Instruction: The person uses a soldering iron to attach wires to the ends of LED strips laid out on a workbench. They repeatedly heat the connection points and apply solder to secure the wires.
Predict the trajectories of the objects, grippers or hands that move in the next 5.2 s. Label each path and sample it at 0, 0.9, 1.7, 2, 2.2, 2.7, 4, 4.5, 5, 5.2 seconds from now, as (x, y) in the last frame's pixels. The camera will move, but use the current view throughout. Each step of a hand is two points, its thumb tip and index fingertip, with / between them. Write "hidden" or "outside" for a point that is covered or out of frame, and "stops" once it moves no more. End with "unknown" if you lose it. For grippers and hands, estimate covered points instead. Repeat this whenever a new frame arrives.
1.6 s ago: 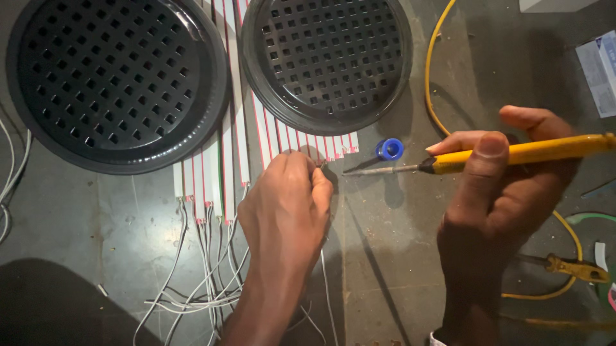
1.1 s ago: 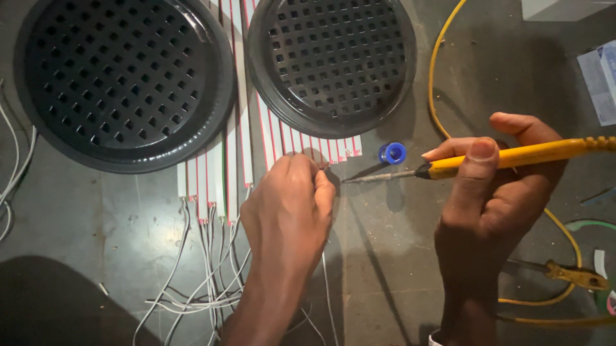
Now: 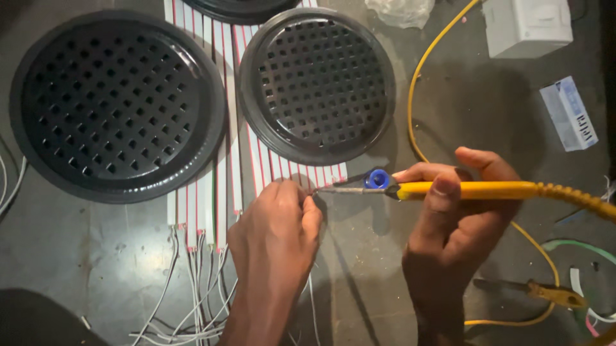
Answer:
right hand: (442, 179)/(463, 165) (436, 178)/(458, 163) (438, 176)/(460, 164) (442, 179)/(463, 166) (441, 179)/(462, 166) (444, 174)/(460, 164) (440, 178)/(463, 167) (449, 186)/(474, 168) (457, 181)/(482, 168) (455, 178)/(481, 169)

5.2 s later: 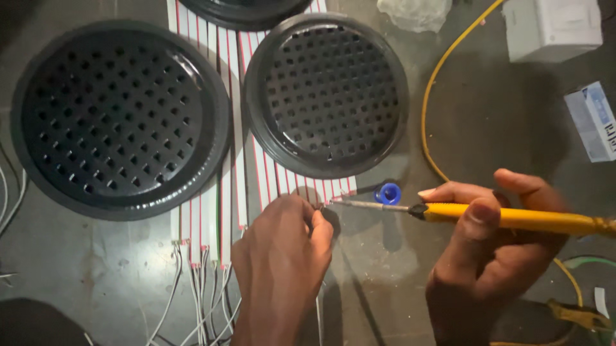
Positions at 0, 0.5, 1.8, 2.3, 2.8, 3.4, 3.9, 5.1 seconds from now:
yellow soldering iron: (481, 215) (483, 213) (472, 215) (473, 215) (472, 215) (463, 210) (480, 209) (507, 211)
white two-core wire: (318, 308) (318, 307) (315, 323) (315, 323) (315, 322) (317, 333) (320, 306) (320, 306)
left hand: (320, 218)/(308, 220) (320, 217)/(307, 218) (316, 221)/(304, 223) (314, 222)/(304, 224) (316, 221)/(306, 223) (317, 233)/(305, 229) outside (272, 271)/(282, 255)
right hand: (476, 203)/(504, 191) (478, 199)/(503, 185) (473, 205)/(498, 190) (476, 209)/(499, 192) (472, 205)/(498, 193) (472, 212)/(481, 193) (489, 218)/(498, 190) (511, 193)/(527, 180)

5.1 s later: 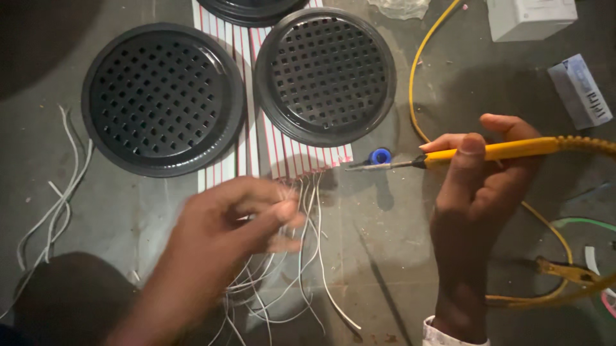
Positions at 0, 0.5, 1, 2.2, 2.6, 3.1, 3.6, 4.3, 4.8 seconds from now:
yellow soldering iron: (470, 154) (461, 154) (453, 156) (462, 149) (450, 151) (435, 154) stops
white two-core wire: (265, 269) (284, 248) (278, 248) (254, 253) (255, 248) (252, 246) stops
left hand: (274, 215)/(284, 207) (300, 170)/(298, 172) (302, 175)/(301, 178) (325, 183)/(316, 187) (324, 181)/(319, 187) stops
right hand: (470, 136)/(486, 127) (454, 137)/(467, 128) (448, 140)/(465, 123) (464, 132)/(482, 123) (450, 133)/(469, 125) (431, 139)/(455, 128) (427, 137)/(450, 128) (426, 142)/(449, 130) (422, 139)/(453, 130)

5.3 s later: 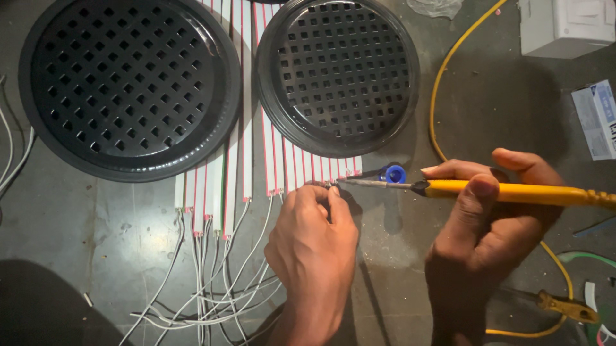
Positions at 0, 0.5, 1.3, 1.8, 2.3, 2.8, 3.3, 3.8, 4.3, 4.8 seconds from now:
left hand: (333, 193)/(325, 200) (334, 193)/(326, 201) (334, 194)/(326, 202) (334, 195)/(326, 203) (334, 194)/(326, 202) (337, 196)/(329, 204) (340, 198)/(329, 193) (334, 193)/(324, 193) (334, 195)/(324, 192) (338, 200)/(329, 183)
right hand: (480, 178)/(502, 167) (482, 184)/(506, 171) (481, 183)/(502, 172) (486, 188)/(506, 174) (487, 186)/(505, 172) (489, 190)/(507, 172) (496, 184)/(516, 171) (491, 187)/(512, 173) stops

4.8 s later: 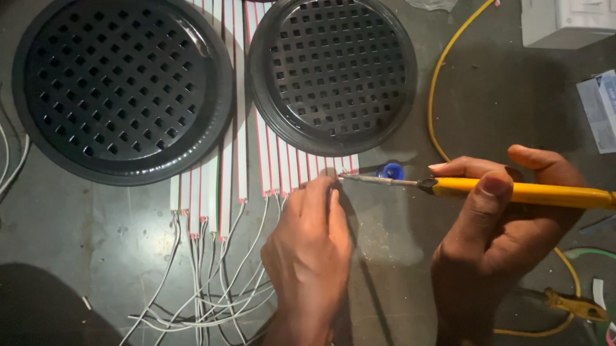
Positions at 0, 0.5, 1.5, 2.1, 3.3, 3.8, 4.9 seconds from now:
yellow soldering iron: (489, 190) (491, 187) (496, 193) (498, 193) (506, 195) (504, 195) (488, 196)
white two-core wire: (262, 301) (263, 299) (267, 295) (267, 309) (263, 316) stops
left hand: (336, 195)/(327, 178) (339, 205)/(331, 190) (333, 192)/(324, 194) (332, 191)/(319, 193) (333, 194)/(322, 186) stops
right hand: (494, 183)/(517, 170) (494, 179)/(520, 164) (492, 181)/(520, 170) (499, 184)/(526, 170) (509, 181)/(533, 170) (507, 176)/(523, 169) (491, 185)/(511, 172)

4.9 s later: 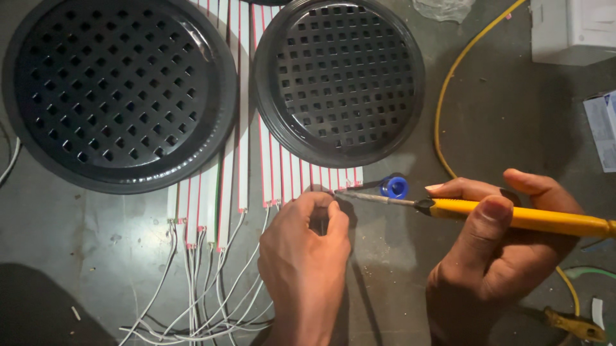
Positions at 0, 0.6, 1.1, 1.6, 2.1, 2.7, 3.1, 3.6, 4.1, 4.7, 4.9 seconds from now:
yellow soldering iron: (489, 213) (491, 217) (494, 217) (509, 217) (508, 213) (550, 224) (552, 217) (591, 217) (559, 228) (523, 220) (518, 220)
white two-core wire: (260, 327) (260, 328) (260, 328) (265, 326) (299, 314) stops
white two-core wire: hidden hidden hidden hidden hidden outside outside (208, 307) (231, 324) (323, 194) (324, 194)
left hand: (334, 205)/(324, 197) (335, 204)/(325, 201) (334, 205)/(325, 203) (338, 209)/(327, 201) (43, 224)/(22, 236) outside (162, 142)/(175, 145) (343, 229)/(353, 207) (337, 221)/(332, 225) (315, 204)/(321, 210) (318, 204)/(323, 212)
right hand: (492, 203)/(512, 189) (488, 209)/(515, 194) (496, 212)/(520, 197) (514, 222)/(538, 200) (519, 220)/(523, 196) (568, 222)/(577, 205) (566, 215)/(571, 198) (610, 218)/outside (575, 216)/(580, 206) (533, 201)/(535, 201) (526, 202)/(530, 200)

